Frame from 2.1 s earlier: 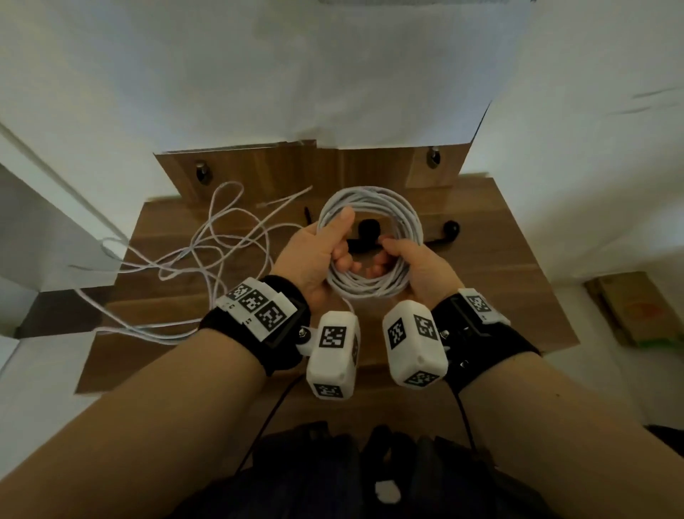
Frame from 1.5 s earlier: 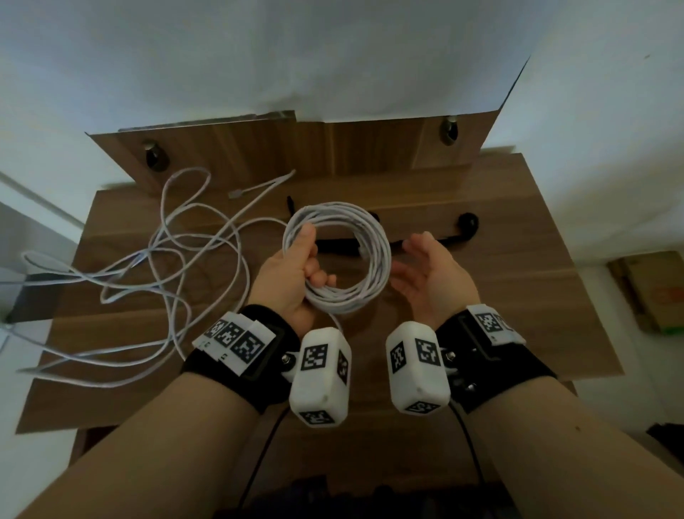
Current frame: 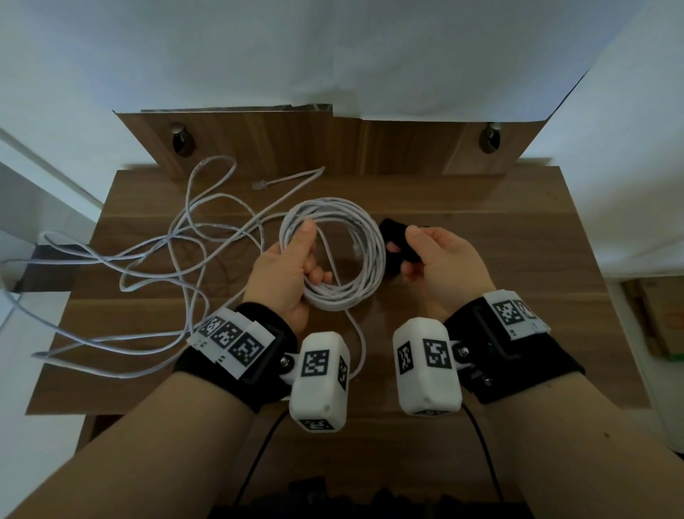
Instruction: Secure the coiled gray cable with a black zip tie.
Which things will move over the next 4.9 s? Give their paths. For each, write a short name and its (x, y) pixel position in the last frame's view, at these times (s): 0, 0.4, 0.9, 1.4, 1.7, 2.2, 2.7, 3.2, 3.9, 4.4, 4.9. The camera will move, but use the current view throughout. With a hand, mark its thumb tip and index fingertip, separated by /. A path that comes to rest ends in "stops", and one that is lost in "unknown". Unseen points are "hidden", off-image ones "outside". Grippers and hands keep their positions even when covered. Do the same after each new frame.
coiled gray cable: (332, 254) (329, 268) (320, 294) (325, 285) (328, 292) (309, 293) (282, 304) (272, 332) (203, 373) (196, 373) (214, 350)
black hook-and-loop tie: (397, 242) (377, 249) (351, 295) (366, 303) (364, 315) (417, 289) (420, 278) (354, 329) (250, 366) (207, 401) (222, 367)
black hook-and-loop tie: (393, 255) (383, 272) (358, 336) (366, 375) (380, 392) (398, 364) (411, 351) (325, 508) outside outside hidden
left hand: (311, 222)/(316, 244) (317, 236)/(320, 254) (322, 270)/(322, 267) (322, 283)/(310, 280) (328, 282)/(319, 279) (308, 279)/(303, 279) (277, 286)/(272, 279) (285, 295)/(264, 310) (248, 336)/(219, 348) (231, 347)/(231, 319) (199, 283)/(211, 296)
right hand: (410, 230)/(402, 241) (388, 269)/(384, 244) (370, 321)/(342, 278) (388, 335)/(380, 338) (382, 305)/(367, 312) (457, 244)/(455, 265) (422, 274)/(416, 270) (337, 289)/(348, 293) (234, 281)/(232, 281) (160, 295)/(184, 290) (215, 338)/(224, 309)

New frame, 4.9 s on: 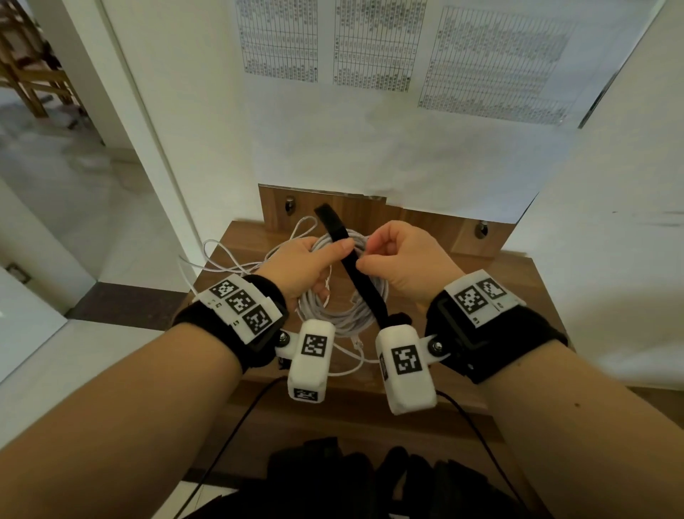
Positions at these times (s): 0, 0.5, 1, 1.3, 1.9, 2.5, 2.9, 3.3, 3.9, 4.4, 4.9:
coiled gray cable: (342, 282) (302, 240) (296, 226) (320, 236) (360, 262) (351, 249) (360, 254) (358, 255) (344, 256) (347, 257) (323, 240)
black hook-and-loop tie: (358, 276) (341, 232) (340, 222) (345, 244) (369, 255) (349, 251) (361, 255) (357, 255) (365, 265) (362, 262) (383, 270)
black hook-and-loop tie: (397, 320) (411, 318) (420, 310) (408, 305) (427, 282) stops
left hand: (353, 241)/(342, 259) (296, 197)/(292, 220) (284, 187)/(282, 209) (321, 196)/(315, 214) (379, 237)/(369, 241) (344, 231)/(342, 233) (355, 232)/(359, 236) (349, 235)/(354, 237) (334, 236)/(335, 239) (350, 238)/(350, 240) (325, 216)/(319, 221)
right hand: (358, 262)/(366, 249) (389, 256)/(387, 262) (427, 249)/(422, 251) (410, 242)/(407, 241) (372, 248)/(378, 246) (408, 227)/(405, 223) (361, 251)/(356, 239) (366, 246)/(354, 237) (403, 219)/(381, 217) (343, 238)/(346, 253) (361, 230)/(387, 266)

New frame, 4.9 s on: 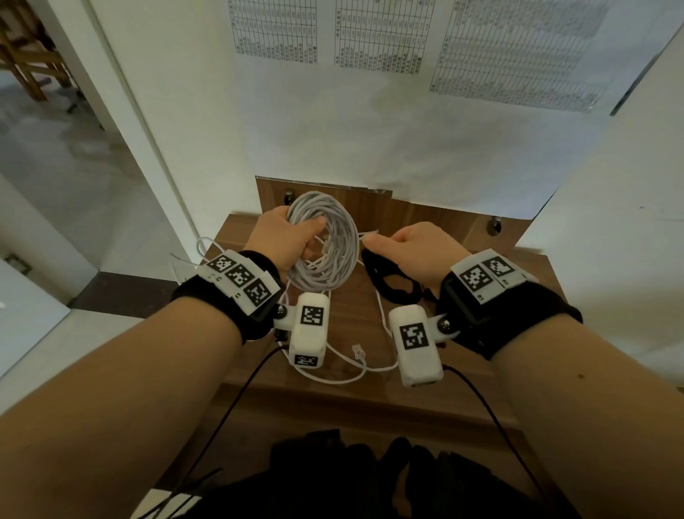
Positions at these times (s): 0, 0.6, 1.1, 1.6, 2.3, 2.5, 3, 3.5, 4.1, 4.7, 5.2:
coiled gray cable: (322, 242) (342, 256) (351, 262) (355, 282) (360, 289) (363, 288) (359, 264) (352, 258) (336, 260) (333, 269) (335, 285)
black hook-and-loop tie: (387, 278) (386, 266) (381, 279) (373, 286) (373, 297) (375, 295) (372, 264) (374, 266) (366, 271) (371, 273) (374, 292)
left hand: (324, 215)/(317, 221) (360, 226)/(348, 233) (376, 236)/(364, 232) (389, 251)/(363, 261) (393, 266)/(378, 260) (392, 260)/(386, 223) (373, 216)/(368, 208) (351, 207)/(352, 208) (331, 215)/(331, 219) (322, 222)/(318, 228) (323, 238)/(323, 245)
right hand: (363, 233)/(391, 273) (381, 229)/(362, 224) (380, 231)/(368, 228) (367, 222)/(370, 220) (379, 230)/(377, 237) (384, 225)/(380, 233) (372, 231)/(387, 252) (373, 252)/(388, 265) (367, 260)/(386, 271) (369, 263)/(391, 274) (375, 286)/(395, 300)

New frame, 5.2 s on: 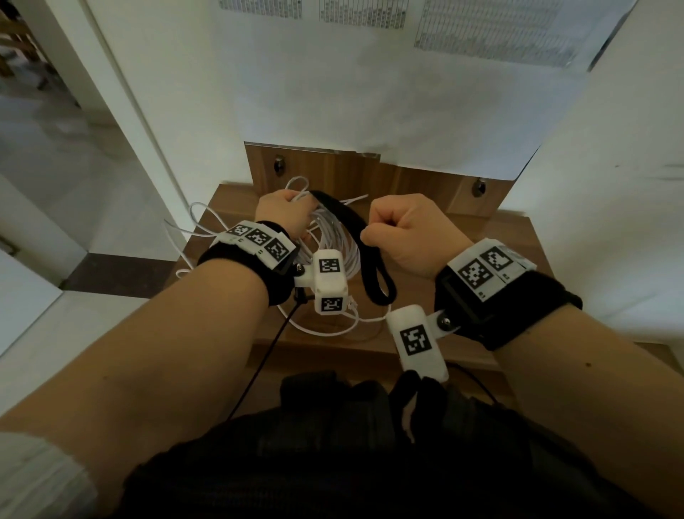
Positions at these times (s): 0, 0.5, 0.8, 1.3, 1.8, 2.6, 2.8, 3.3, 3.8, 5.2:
coiled gray cable: (327, 241) (346, 234) (350, 247) (349, 247) (355, 246) (336, 249) (337, 252) (349, 268) (351, 268) (320, 219)
black hook-and-loop tie: (363, 242) (366, 234) (358, 243) (366, 235) (364, 237) (362, 228) (358, 236) (372, 255) (370, 263) (354, 236)
left hand: (314, 194)/(314, 202) (347, 185)/(346, 190) (361, 200)/(361, 201) (364, 203)/(359, 200) (361, 219)/(360, 202) (326, 224)/(326, 213) (331, 229)/(329, 217) (352, 244)/(355, 229) (351, 242)/(363, 222) (305, 196)/(304, 184)
right hand: (364, 231)/(383, 240) (374, 230)/(382, 225) (364, 215)/(373, 215) (383, 215)/(385, 211) (366, 220)/(377, 211) (391, 215)/(403, 201) (381, 223)/(367, 207) (393, 214)/(382, 210) (394, 203)/(418, 184) (356, 238)/(359, 240)

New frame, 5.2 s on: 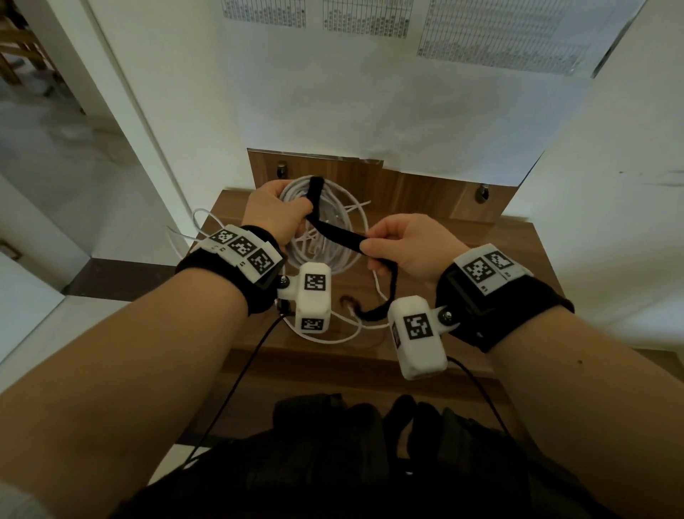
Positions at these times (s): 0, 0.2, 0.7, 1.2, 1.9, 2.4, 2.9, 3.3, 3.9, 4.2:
coiled gray cable: (324, 226) (305, 233) (298, 242) (332, 240) (358, 256) (364, 254) (360, 250) (359, 256) stops
black hook-and-loop tie: (358, 243) (345, 230) (352, 186) (394, 217) (382, 272) (388, 260) (395, 245) (382, 246) (379, 260) (378, 259)
left hand: (308, 204)/(307, 191) (291, 211)/(290, 203) (289, 212)/(286, 208) (333, 206)/(321, 197) (383, 229)/(376, 196) (394, 224)/(387, 184) (386, 226)/(371, 193) (379, 230)/(369, 204) (386, 231)/(375, 209) (387, 231)/(376, 205)
right hand: (360, 245)/(363, 248) (369, 229)/(362, 225) (396, 180)/(396, 142) (403, 177)/(388, 197) (371, 188)/(375, 194) (379, 191)/(373, 194) (403, 181)/(392, 176) (382, 187)/(369, 180) (371, 209)/(360, 194) (363, 194)/(362, 187)

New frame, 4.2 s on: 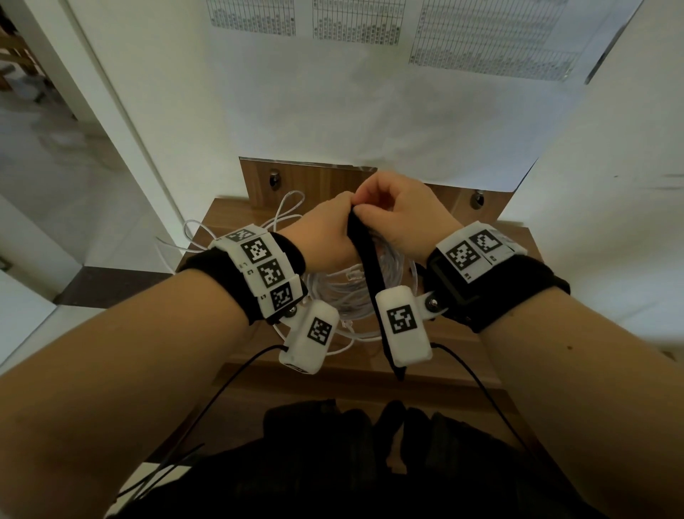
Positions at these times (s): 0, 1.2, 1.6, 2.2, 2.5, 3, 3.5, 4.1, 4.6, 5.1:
coiled gray cable: (355, 274) (356, 268) (360, 264) (362, 254) (358, 254) (363, 261) (362, 263) (361, 275) (351, 272) (348, 267)
black hook-and-loop tie: (372, 273) (381, 273) (388, 264) (379, 262) (377, 254) (372, 261) (372, 258) (377, 230) (369, 232) (359, 233)
left hand: (380, 243)/(370, 216) (386, 244)/(378, 210) (386, 242)/(368, 211) (386, 229)/(372, 208) (376, 220)/(370, 206) (380, 224)/(374, 218) (380, 227)/(375, 220) (380, 240)/(377, 233) (365, 238)/(361, 234) (351, 232)/(353, 229)
right hand: (356, 207)/(355, 199) (360, 189)/(368, 170) (383, 195)/(372, 190) (379, 195)/(371, 213) (361, 249)/(362, 198) (373, 240)/(375, 224) (367, 255)/(367, 236) (410, 179)/(366, 212) (378, 214)/(373, 195) (352, 234)/(358, 222)

